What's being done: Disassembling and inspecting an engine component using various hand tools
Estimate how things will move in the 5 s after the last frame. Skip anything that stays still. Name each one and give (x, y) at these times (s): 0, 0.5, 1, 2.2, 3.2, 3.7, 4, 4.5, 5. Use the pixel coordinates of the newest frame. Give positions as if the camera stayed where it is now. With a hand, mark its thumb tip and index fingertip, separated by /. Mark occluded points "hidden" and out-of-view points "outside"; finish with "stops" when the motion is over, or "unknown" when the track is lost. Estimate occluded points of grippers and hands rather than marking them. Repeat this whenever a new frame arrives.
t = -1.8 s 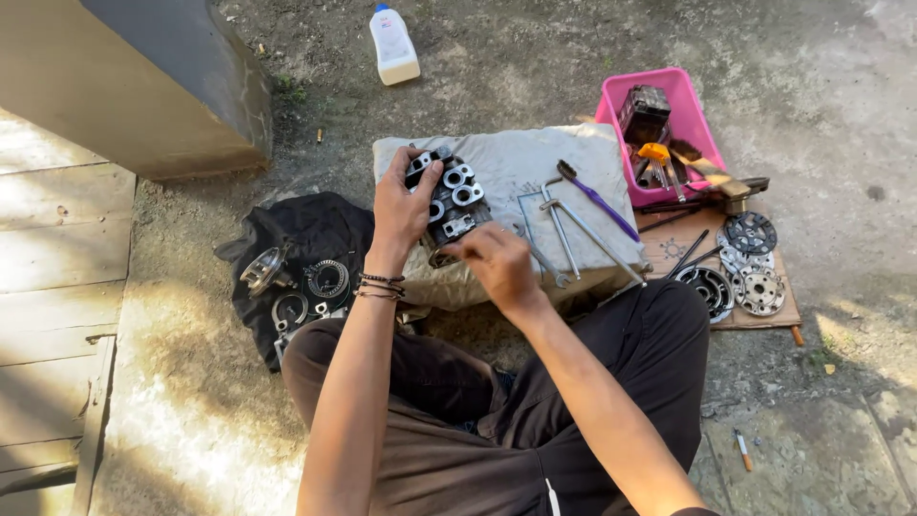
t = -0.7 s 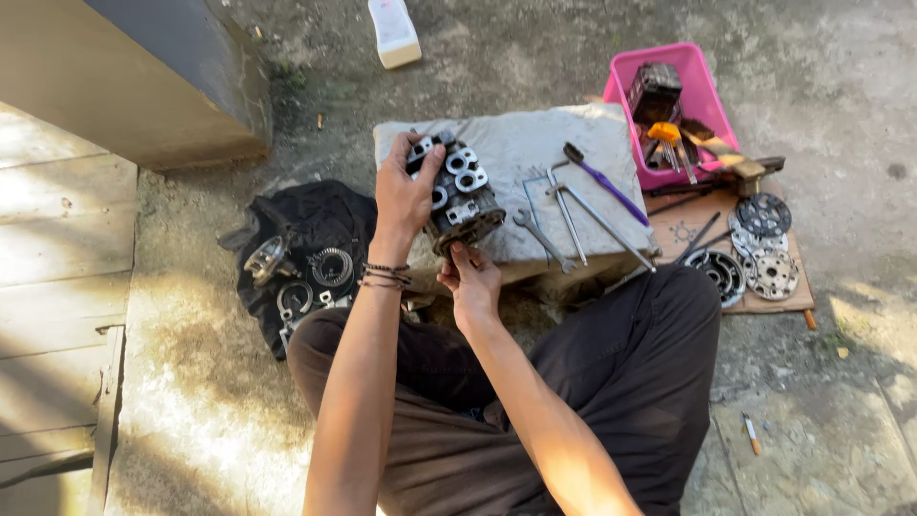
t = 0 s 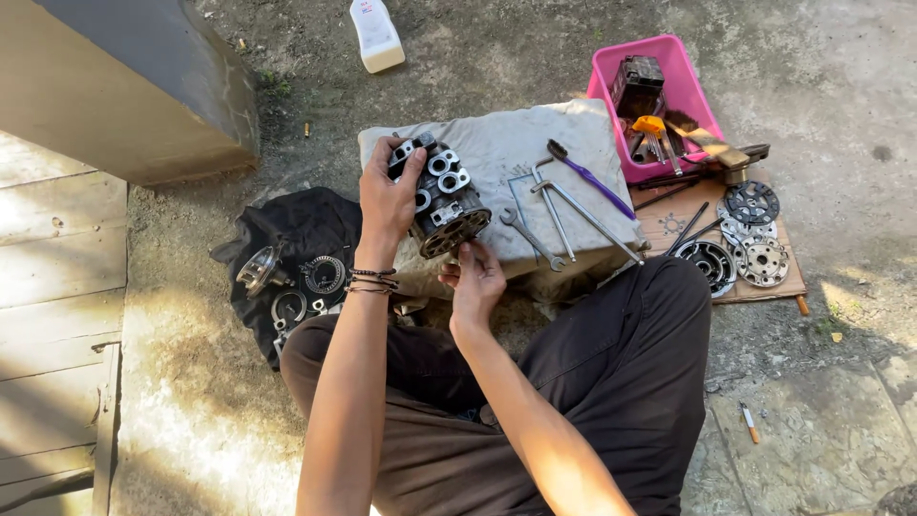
small flat metal scraper: hidden hidden hidden hidden hidden hidden (496, 233) (513, 217) (497, 214)
right hand: (467, 247)/(469, 249) (466, 254)/(462, 248) (407, 283)/(427, 255) (423, 285)/(474, 239) (439, 270)/(485, 224) (467, 243)/(498, 217) (479, 231)/(491, 220) (502, 213)/(497, 204) (485, 210)/(490, 203)

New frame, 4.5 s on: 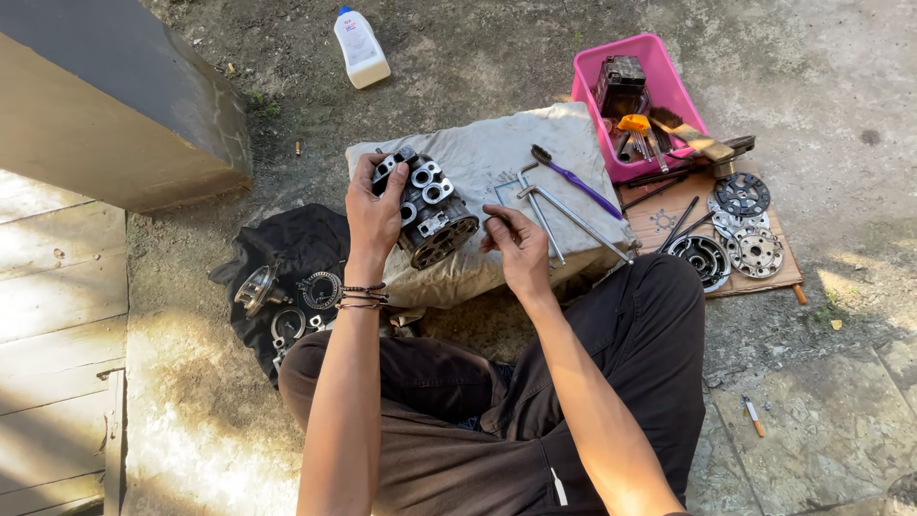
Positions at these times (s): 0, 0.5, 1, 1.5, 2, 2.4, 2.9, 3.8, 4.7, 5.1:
small flat metal scraper: (502, 224) (485, 221) (503, 222) (502, 221) (479, 232) (488, 224) (491, 232) (485, 230) (477, 236) (471, 232)
right hand: (490, 220)/(484, 211) (472, 218)/(477, 211) (475, 216)/(477, 213) (474, 219)/(479, 216) (447, 227)/(450, 226) (461, 222)/(464, 221) (461, 225)/(468, 227) (452, 225)/(460, 220) (444, 227)/(455, 224) (435, 228)/(448, 223)

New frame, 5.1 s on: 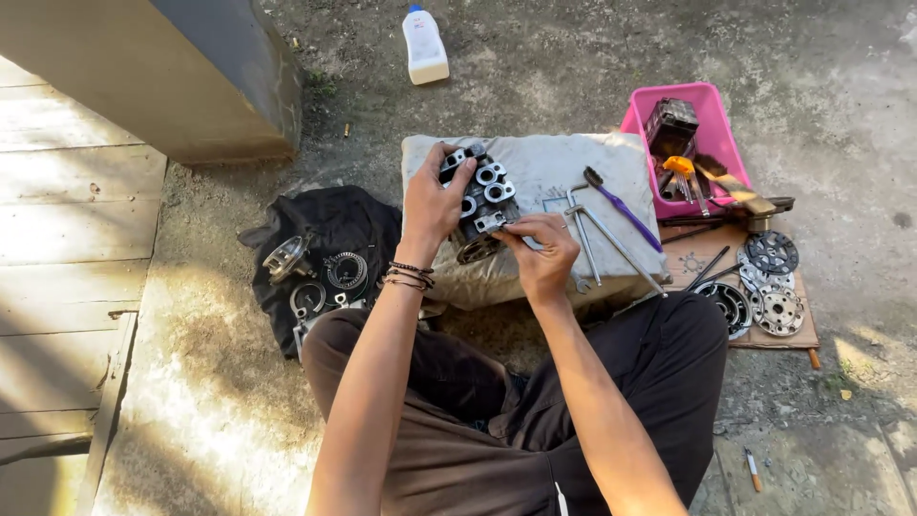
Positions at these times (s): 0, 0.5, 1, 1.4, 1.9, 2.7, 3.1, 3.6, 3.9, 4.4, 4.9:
small flat metal scraper: (527, 241) (525, 245) hidden hidden hidden hidden hidden hidden (494, 272) hidden hidden
right hand: (492, 231)/(507, 229) (500, 233)/(505, 235) (510, 257)/(512, 259) (488, 247)/(487, 260) (489, 240)/(482, 258) (484, 250)/(478, 270) (482, 248)/(479, 266) (485, 255)/(477, 272) (495, 278)/(492, 275) (494, 270)/(492, 259) (477, 250)/(473, 258)

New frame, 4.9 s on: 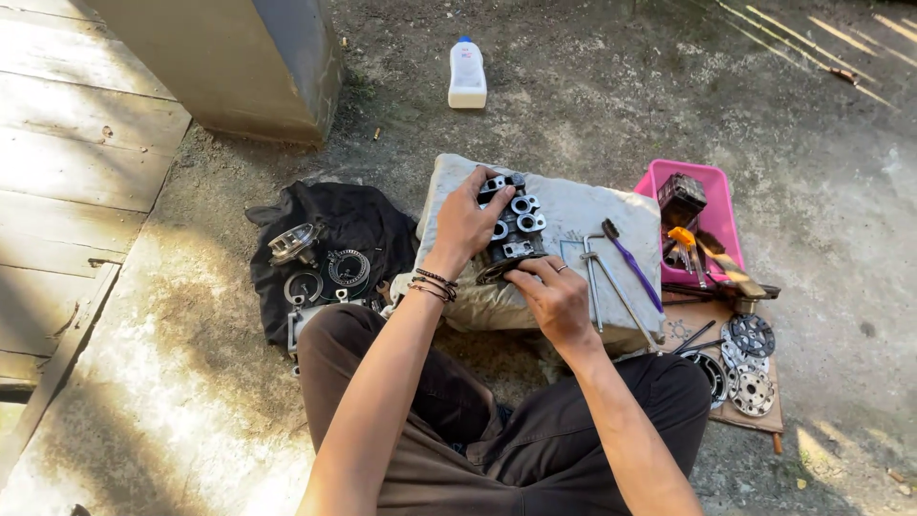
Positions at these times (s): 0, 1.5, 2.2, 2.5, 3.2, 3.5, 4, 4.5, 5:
cylindrical metal engine block: (513, 226) (515, 226) (516, 227) (517, 227) (518, 226) (518, 228) (513, 234) (504, 231) (524, 248)
small flat metal scraper: hidden hidden hidden hidden hidden (627, 288) (609, 293) stops
left hand: (512, 190)/(504, 183) (515, 190)/(506, 182) (516, 191)/(508, 183) (518, 192)/(511, 184) (517, 188)/(509, 185) (520, 188)/(510, 181) (515, 289)/(489, 191) (511, 243)/(485, 165) (532, 207)/(507, 186)
right hand: (515, 272)/(510, 278) (507, 276)/(510, 278) (508, 279)/(514, 280) (505, 278)/(510, 282) (523, 271)/(525, 276) (604, 275)/(616, 277) (598, 301)/(609, 280) (538, 263)/(532, 248) (564, 266)/(558, 259)

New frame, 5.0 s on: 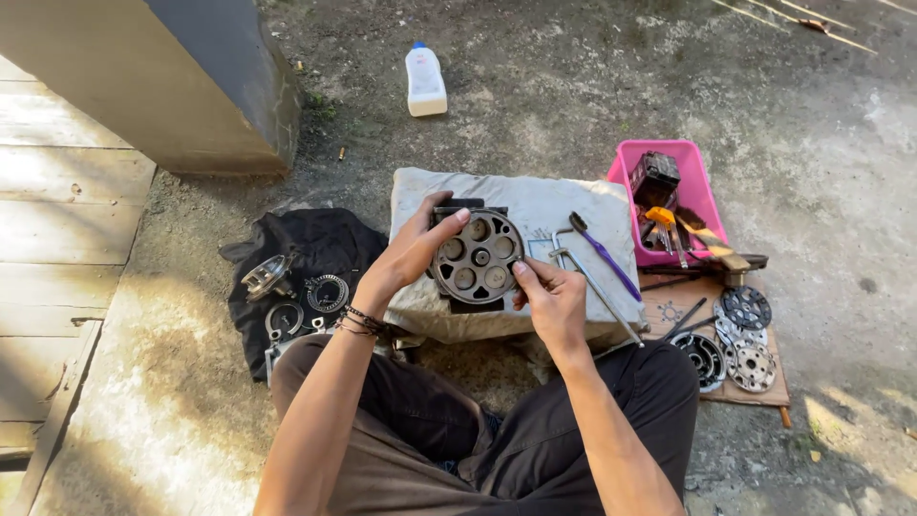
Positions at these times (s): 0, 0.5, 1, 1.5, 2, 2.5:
cylindrical metal engine block: (474, 255) (473, 252) (468, 244) (463, 237) (465, 242) (439, 233)
left hand: (469, 214)/(452, 192) (457, 205)/(449, 200) (444, 196)/(445, 196) (437, 193)/(441, 192) (438, 197)/(442, 194) (406, 178)/(423, 202)
right hand: (517, 268)/(512, 261) (517, 260)/(513, 252) (519, 270)/(520, 251) (574, 280)/(572, 295) (588, 286)/(587, 294) (623, 324)/(621, 338)

